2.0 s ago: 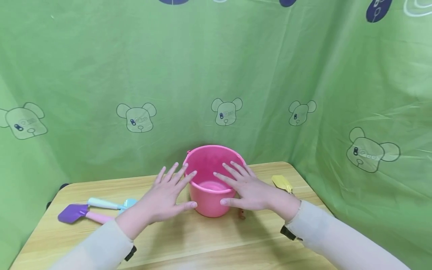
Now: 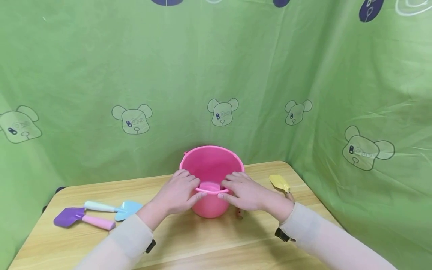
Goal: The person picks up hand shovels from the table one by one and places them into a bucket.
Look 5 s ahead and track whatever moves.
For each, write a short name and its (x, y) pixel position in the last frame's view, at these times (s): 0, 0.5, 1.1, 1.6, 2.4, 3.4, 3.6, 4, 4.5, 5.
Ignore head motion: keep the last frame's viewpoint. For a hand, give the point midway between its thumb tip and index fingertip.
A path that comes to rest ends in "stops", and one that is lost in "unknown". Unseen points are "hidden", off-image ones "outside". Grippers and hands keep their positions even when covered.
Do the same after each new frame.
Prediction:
pink plastic bucket: (211, 183) (211, 183) (203, 184) (199, 185) (194, 185) (189, 186) (188, 187) (188, 190) stops
left hand: (212, 192) (212, 192) (206, 193) (201, 195) (196, 196) (192, 196) (191, 197) (191, 201) (190, 205) (190, 207)
right hand: (231, 194) (231, 194) (225, 195) (219, 195) (214, 196) (210, 197) (210, 197) (209, 201) (210, 205) (210, 207)

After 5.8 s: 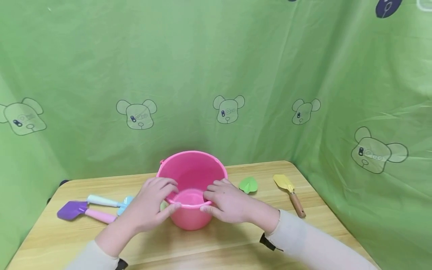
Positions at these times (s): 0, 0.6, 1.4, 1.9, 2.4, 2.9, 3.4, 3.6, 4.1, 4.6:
left hand: (191, 198) (168, 183) (152, 185) (145, 187) (135, 189) (130, 194) (128, 204) (128, 205) (128, 210) (127, 214)

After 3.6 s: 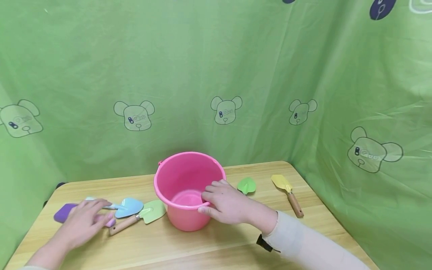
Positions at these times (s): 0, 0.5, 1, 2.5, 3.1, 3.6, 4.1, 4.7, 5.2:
purple shovel with pink handle: (71, 213) (71, 213) (80, 215) (82, 216) (82, 214) (81, 215) (87, 214) (91, 214) (93, 213)
left hand: (126, 207) (126, 212) (125, 216) (122, 220) (120, 217) (118, 214) (119, 212) (121, 206) (123, 200)

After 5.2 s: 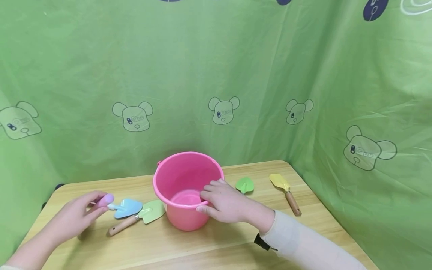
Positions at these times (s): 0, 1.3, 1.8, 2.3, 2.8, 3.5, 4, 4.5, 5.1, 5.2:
purple shovel with pink handle: (95, 209) (98, 210) (105, 196) (111, 188) (117, 177) (126, 164) (146, 159) (164, 159) (181, 170) (185, 173)
left hand: (122, 201) (116, 192) (120, 180) (125, 171) (130, 158) (137, 141) (157, 136) (176, 138) (195, 150) (198, 153)

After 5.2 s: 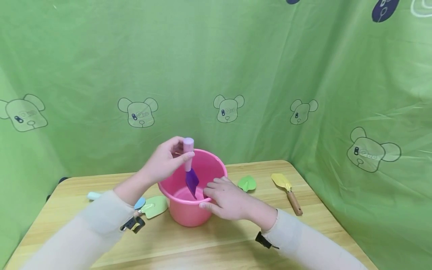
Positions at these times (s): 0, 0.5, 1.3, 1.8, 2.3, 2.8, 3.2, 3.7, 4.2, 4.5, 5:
purple shovel with pink handle: (190, 170) (197, 175) (202, 180) (204, 183) (202, 183) (196, 187) (192, 190) (190, 193) stops
left hand: (203, 151) (210, 159) (216, 167) (218, 172) (213, 172) (204, 177) (201, 186) (199, 190) stops

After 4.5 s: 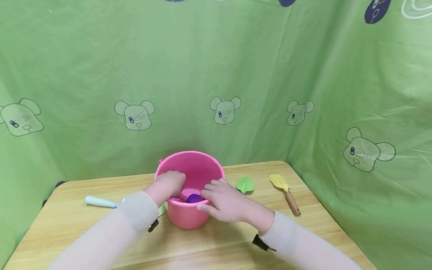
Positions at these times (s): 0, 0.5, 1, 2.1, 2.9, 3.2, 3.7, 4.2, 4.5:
left hand: (195, 194) (195, 193) (197, 185) (175, 169) (156, 167) (147, 168) (136, 173) (126, 182) (124, 188)

